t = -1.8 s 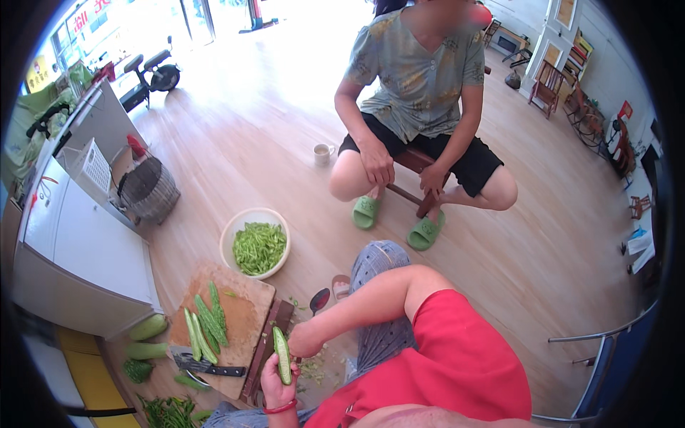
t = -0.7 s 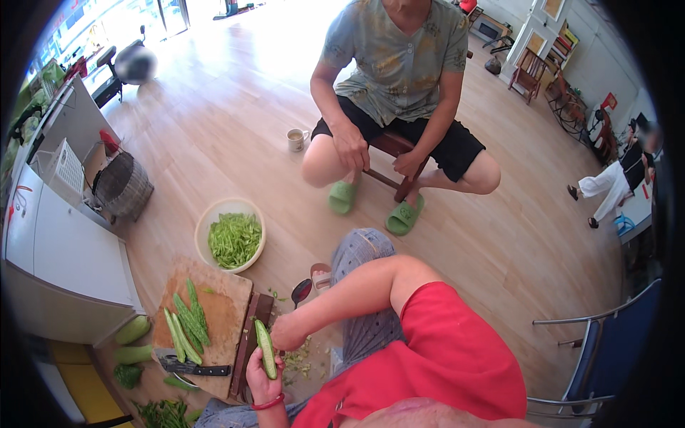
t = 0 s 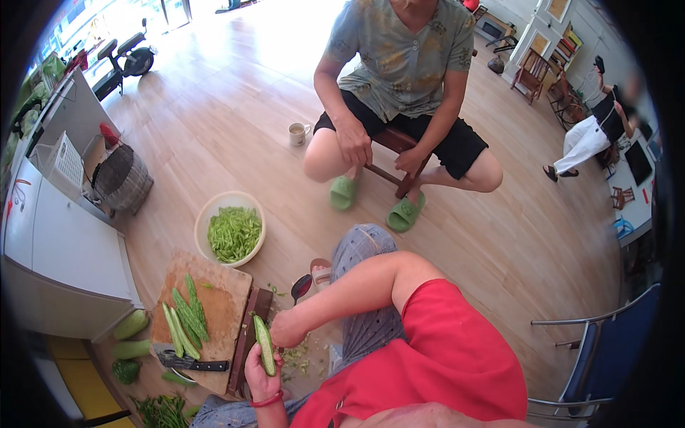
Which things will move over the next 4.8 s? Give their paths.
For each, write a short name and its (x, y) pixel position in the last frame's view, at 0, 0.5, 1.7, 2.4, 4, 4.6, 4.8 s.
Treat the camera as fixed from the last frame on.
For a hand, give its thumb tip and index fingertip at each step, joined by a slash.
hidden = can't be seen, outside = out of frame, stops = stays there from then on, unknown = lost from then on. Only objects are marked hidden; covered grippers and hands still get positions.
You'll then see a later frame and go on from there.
metal ladle: (299, 291) (301, 292) (300, 287) (299, 279) (308, 302) (296, 305) (300, 301)
small bitter gourd half: (264, 345) (264, 346) (264, 346) (249, 343) (261, 335) (245, 338) (237, 342)
left hand: (256, 345)/(264, 341) (256, 346)/(265, 342) (255, 348)/(263, 342) (237, 339)/(248, 331) (249, 335)/(257, 331) (231, 332)/(241, 324) (224, 337)/(233, 329)
right hand: (286, 344)/(288, 341) (287, 345)/(290, 341) (284, 335)/(287, 329) (255, 308)/(258, 305) (275, 358)/(281, 342) (275, 354)/(272, 347) (278, 345)/(276, 340)

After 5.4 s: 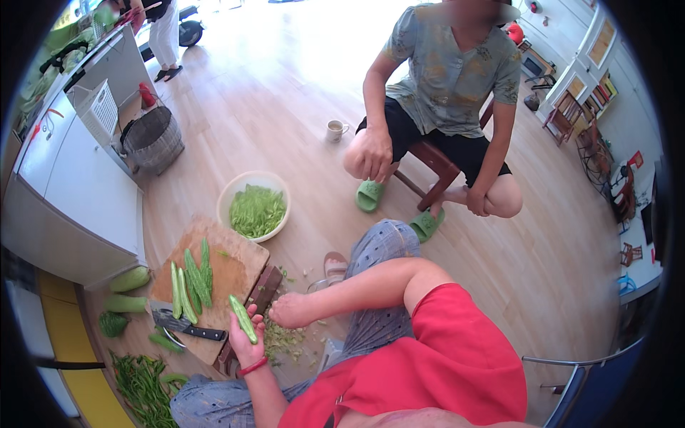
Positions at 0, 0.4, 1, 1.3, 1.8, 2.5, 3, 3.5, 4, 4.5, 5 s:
metal ladle: (316, 287) (312, 279) (311, 279) (315, 279) (316, 272) (310, 285) (306, 287) (302, 288) (306, 278) (312, 278) (312, 274)
small bitter gourd half: (243, 319) (241, 315) (243, 312) (246, 313) (239, 315) (242, 317) (247, 315) (226, 320) (174, 296) (179, 279) (181, 290)
left hand: (229, 312)/(242, 306) (231, 313)/(245, 309) (234, 312)/(245, 306) (233, 313)/(247, 309) (238, 308)/(247, 297) (246, 308)/(261, 299) (247, 307)/(264, 299) (225, 312)/(234, 301) (187, 293)/(176, 296) (196, 292)/(190, 292) (196, 296)/(188, 295)
right hand: (280, 320)/(284, 315) (279, 314)/(280, 310) (281, 315)/(282, 311) (281, 313)/(283, 309) (268, 296)/(272, 292) (273, 327)/(278, 319) (274, 330)/(280, 321) (276, 329)/(277, 321) (276, 320)/(284, 310) stops

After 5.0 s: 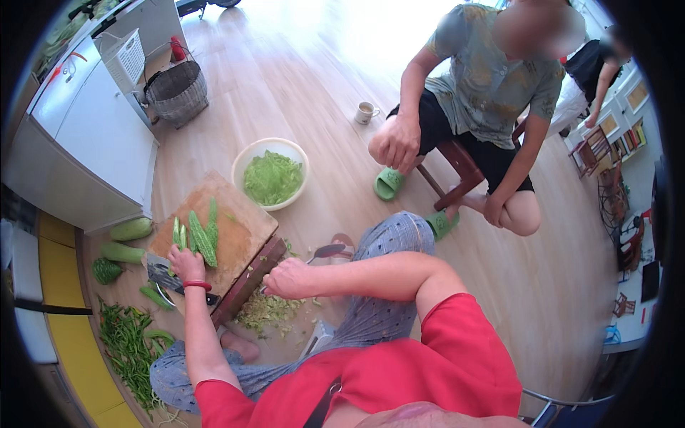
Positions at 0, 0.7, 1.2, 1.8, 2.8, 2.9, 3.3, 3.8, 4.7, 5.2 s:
metal ladle: (317, 254) (322, 247) (320, 254) (311, 269) (324, 264) (327, 264) (322, 261) (317, 261) (322, 254) (330, 253)
slender bitter gourd half: (192, 242) (234, 278) (244, 266) (244, 282) (270, 267) (269, 267) (265, 269) (252, 276) (181, 244) (190, 246)
left hand: (194, 256)/(187, 254) (227, 272)/(244, 263) (246, 275)/(252, 259) (235, 277)/(246, 266) (256, 263)/(271, 257) unknown
right hand: (268, 296)/(280, 286) (266, 261)/(269, 257) (274, 282)/(272, 278) (265, 298)/(270, 294) (280, 290)/(284, 287) (280, 289)/(285, 286) (275, 290)/(280, 287) (269, 294)/(274, 289) (284, 284)/(286, 283) (291, 284)/(290, 283)

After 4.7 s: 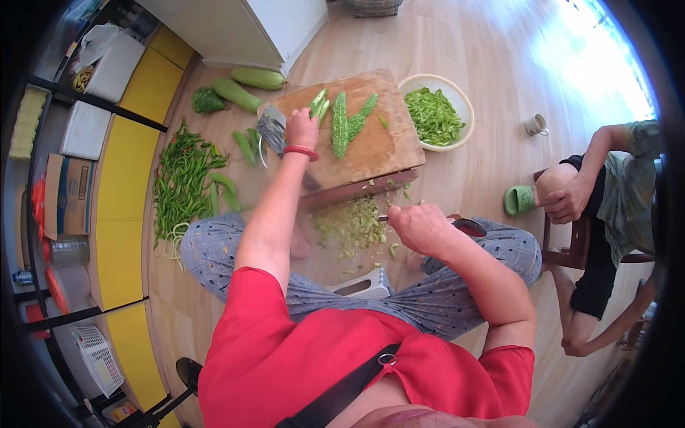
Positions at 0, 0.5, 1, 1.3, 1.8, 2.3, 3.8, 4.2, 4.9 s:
metal ladle: (456, 223) (460, 227) (470, 225) (468, 220) (463, 220) (460, 220) (476, 224) (467, 232) (468, 232)
large bitter gourd half: (340, 124) (339, 112) (368, 167) (391, 211) (389, 212) (390, 212) (393, 217) (389, 220) (389, 226)
left hand: (316, 118)/(308, 112) (341, 121)/(329, 111) (354, 156)/(375, 155) (375, 195)/(395, 182) (380, 186)/(398, 191) (381, 186)/(399, 196) (397, 197)/(414, 184) (393, 198)/(409, 190) (395, 204)/(407, 212)
right hand: (402, 222)/(403, 222) (408, 227)/(406, 225) (416, 215)/(417, 213) (412, 205)/(416, 202) (406, 204)/(412, 200) (405, 206)/(410, 201) (419, 195)/(426, 194) (409, 210)/(415, 210) (399, 223)/(414, 220)

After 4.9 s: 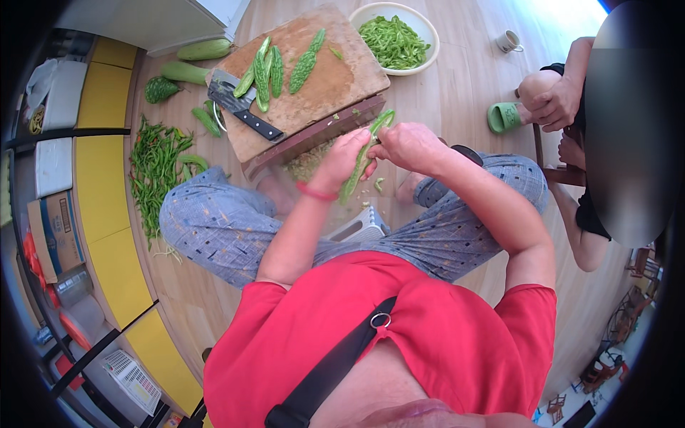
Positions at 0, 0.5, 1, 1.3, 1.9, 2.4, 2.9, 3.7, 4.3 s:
metal ladle: (455, 151) (449, 148) (453, 143) (449, 150) (441, 166) hidden hidden hidden (436, 159)
large bitter gourd half: (363, 156) (364, 149) (358, 138) (360, 143) (355, 137) (358, 143) (360, 154) (355, 144) (343, 135)
left hand: (367, 133)/(382, 139) (360, 125)/(376, 136) (350, 109)/(372, 120) (354, 117)/(371, 129) (348, 113)/(367, 122) (353, 121)/(368, 122) (360, 126)/(373, 140) (347, 119)/(366, 126) (331, 109)/(357, 109)
right hand: (376, 152)/(393, 147) (376, 142)/(392, 138) (386, 123)/(394, 125) (376, 133)/(384, 133) (377, 152)/(382, 150) (373, 148)/(380, 147) (373, 165)/(379, 166) (367, 153)/(371, 152) (362, 140)/(367, 132)

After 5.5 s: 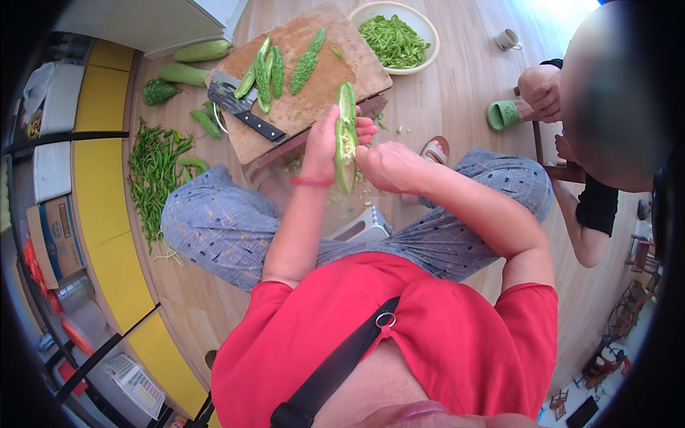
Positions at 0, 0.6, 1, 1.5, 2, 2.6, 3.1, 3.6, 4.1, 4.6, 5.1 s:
metal ladle: hidden hidden hidden hidden hidden hidden hidden (438, 153) (429, 152) (421, 158) (431, 154)
large bitter gourd half: (346, 138) (349, 137) (340, 125) (350, 138) (352, 131) (356, 125) (350, 117) (362, 121) (364, 127) (329, 108) (343, 112)
left hand: (332, 106)/(357, 111) (338, 107)/(356, 117) (324, 98)/(345, 101) (338, 107)/(356, 108) (338, 109)/(359, 108) (348, 121)/(360, 112) (339, 114)/(359, 105) (354, 120)/(362, 108) (352, 121)/(371, 122) (318, 106)/(339, 103) (330, 112)/(346, 107)
right hand: (372, 167)/(373, 164) (368, 153)/(370, 152) (370, 158)/(372, 156) (358, 138)/(368, 131) (357, 127)/(363, 127) (363, 120)/(367, 120) (381, 114)/(386, 115) (368, 146)/(378, 140) (350, 174)/(371, 158) (363, 165)/(364, 161) (369, 162)/(367, 159)

